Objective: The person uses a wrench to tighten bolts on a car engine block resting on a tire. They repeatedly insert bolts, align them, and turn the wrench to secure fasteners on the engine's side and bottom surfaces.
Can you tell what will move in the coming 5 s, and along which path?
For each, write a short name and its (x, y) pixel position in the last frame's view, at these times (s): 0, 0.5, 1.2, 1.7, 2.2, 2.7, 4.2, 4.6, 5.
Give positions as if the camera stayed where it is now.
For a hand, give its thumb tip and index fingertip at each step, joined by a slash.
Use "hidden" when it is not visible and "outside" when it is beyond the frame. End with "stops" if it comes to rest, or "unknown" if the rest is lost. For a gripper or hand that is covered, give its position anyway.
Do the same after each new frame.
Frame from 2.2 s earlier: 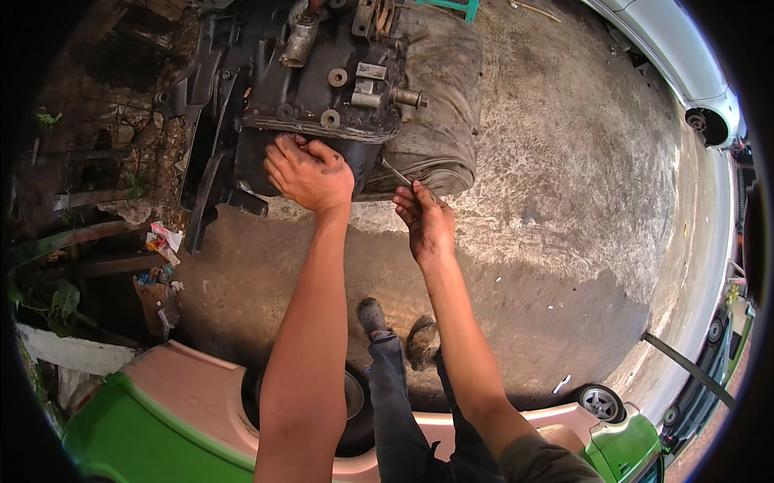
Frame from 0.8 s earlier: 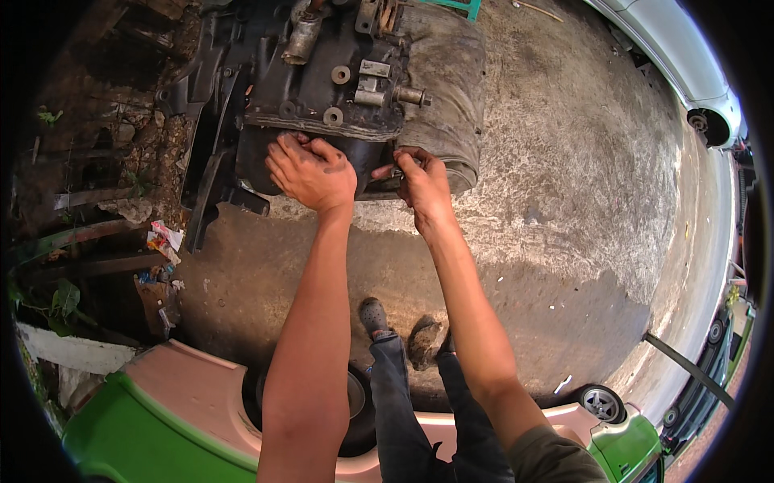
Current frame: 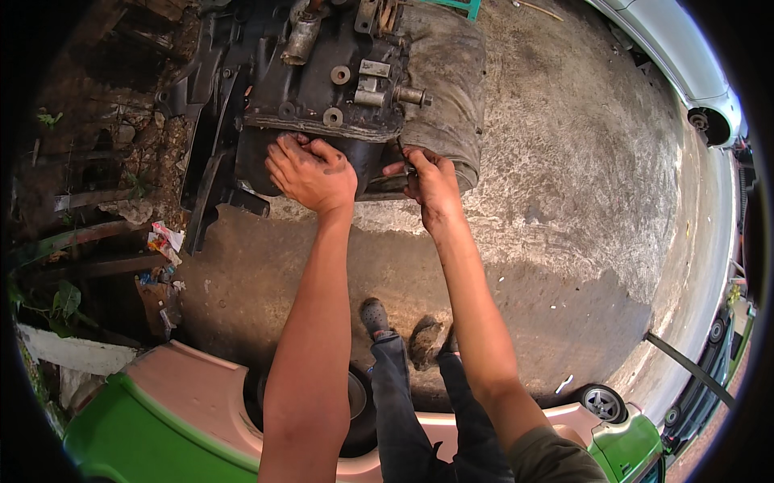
small metal wrench: (405, 158) (421, 139) (417, 161) (397, 162) (413, 152) (423, 143) (394, 162) (420, 147) (423, 147)
right hand: (411, 150)/(399, 152) (440, 139)/(436, 138) (429, 165)/(425, 165) (399, 162)/(398, 155) (428, 157)/(422, 149) (445, 147)/(437, 147) (402, 160)/(396, 160) (440, 156)/(434, 151) (448, 151)/(441, 149)

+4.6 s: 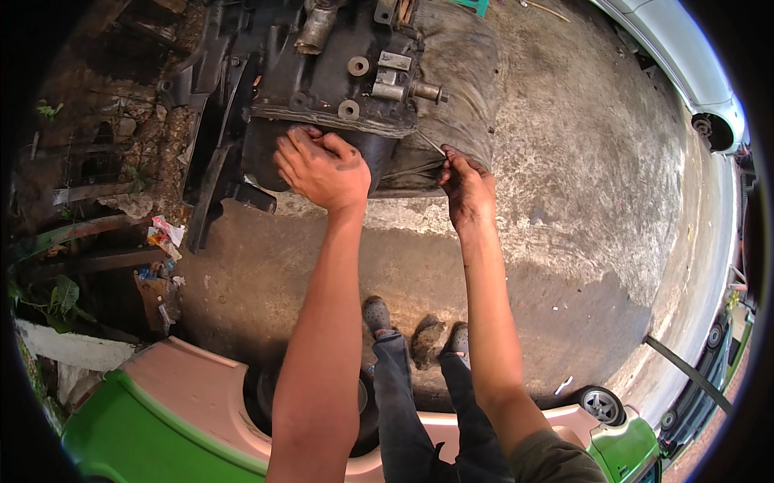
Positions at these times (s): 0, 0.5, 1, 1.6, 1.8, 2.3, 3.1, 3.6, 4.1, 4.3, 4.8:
small metal wrench: (432, 145) (434, 145) (405, 161) (409, 156) (410, 157) (438, 143) (413, 157) (410, 153) (405, 152) (409, 152) (437, 148)
right hand: (452, 154)/(445, 149) (459, 149)/(452, 147) (413, 171)/(408, 163) (417, 159)/(414, 154) (419, 159)/(415, 153) (460, 149)/(455, 145) (419, 169)/(418, 160) (417, 158)/(417, 152) (404, 158)/(410, 147) (415, 161)/(417, 150) (462, 150)/(456, 148)

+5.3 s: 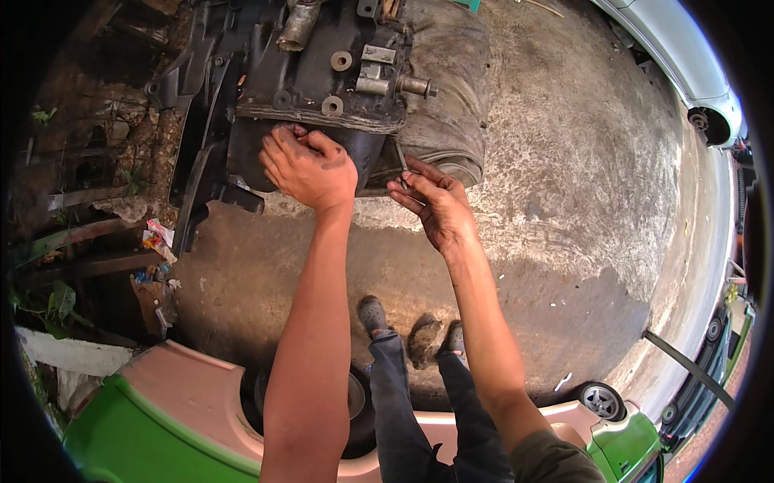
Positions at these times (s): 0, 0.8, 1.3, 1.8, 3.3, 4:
small metal wrench: (402, 158) (401, 146) (432, 140) (428, 149) (420, 149) (392, 154)
left hand: (307, 137)/(286, 129) (303, 135)/(291, 134) (302, 134)/(293, 136) (306, 136)/(287, 130) (306, 147)/(282, 138) (300, 142)/(268, 135)
right hand: (411, 172)/(408, 162) (404, 153)/(405, 146) (456, 142)/(450, 141) (446, 154)/(436, 157) (437, 149)/(433, 152) (392, 163)/(386, 160)

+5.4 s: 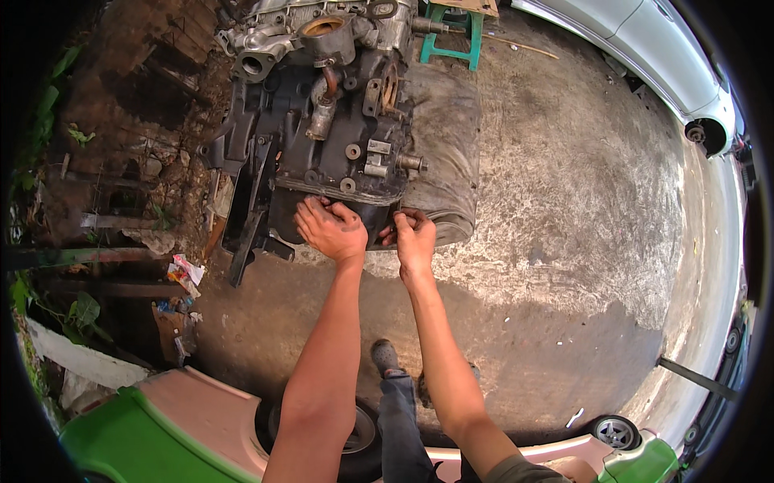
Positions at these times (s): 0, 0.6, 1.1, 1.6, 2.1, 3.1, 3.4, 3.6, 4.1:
small metal wrench: (398, 214) (418, 207) (421, 198) (424, 196) (421, 215) (412, 210) (413, 206) (421, 204) (437, 197)
left hand: (330, 204)/(309, 196) (329, 205)/(310, 198) (330, 205)/(311, 197) (331, 201)/(313, 196) (337, 202)/(324, 199) (343, 200)/(328, 196) (344, 201)/(331, 197) (342, 227)/(337, 216) (377, 309)/(380, 301)
right hand: (398, 212)/(395, 211) (428, 208)/(421, 208) (435, 198)/(430, 199) (436, 195)/(431, 196) (435, 218)/(434, 216) (414, 206)/(410, 205) (417, 203)/(412, 201) (426, 200)/(417, 198) (439, 197)/(439, 202)

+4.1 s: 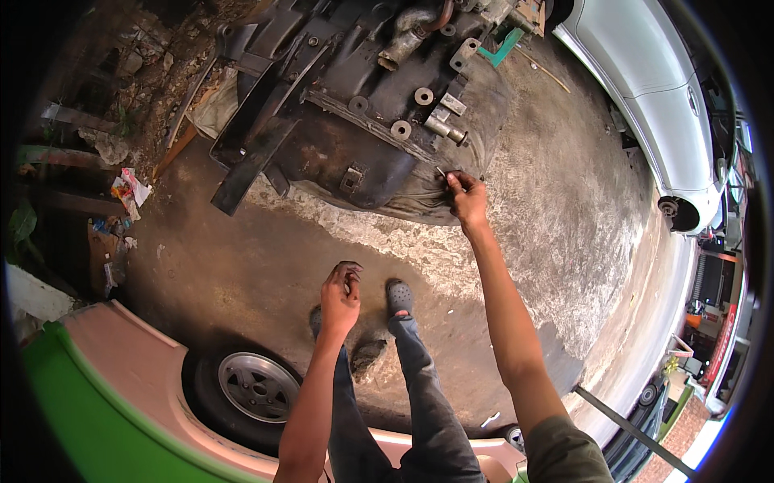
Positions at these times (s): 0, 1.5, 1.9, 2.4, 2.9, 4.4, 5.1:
small metal wrench: (444, 175) hidden hidden hidden (424, 177) (441, 178) (441, 161)
left hand: (353, 274)/(358, 266) (446, 164)/(436, 167) (455, 166)/(445, 163) (448, 175)/(438, 171) (425, 181)/(426, 174) (430, 164)/(436, 165) (448, 163)/(441, 154)
right hand: (447, 176)/(442, 181) (445, 185)/(444, 170) (449, 207)/(450, 174) (449, 211)/(450, 181) (448, 205)/(446, 180) stops

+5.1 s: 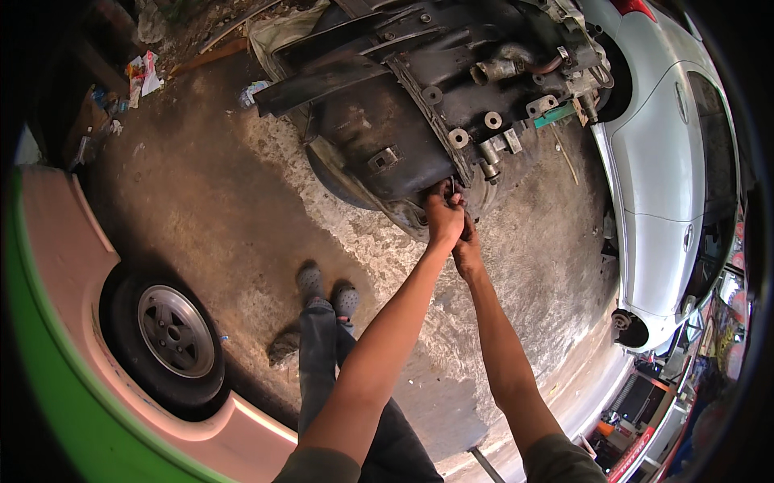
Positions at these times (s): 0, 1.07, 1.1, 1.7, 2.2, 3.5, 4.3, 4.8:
left hand: (457, 194)/(456, 183) (451, 192)/(452, 187) (451, 192)/(451, 187) (446, 181)/(450, 181) (456, 188)/(456, 183) stops
right hand: (443, 231)/(453, 208) (457, 203)/(463, 167) stops

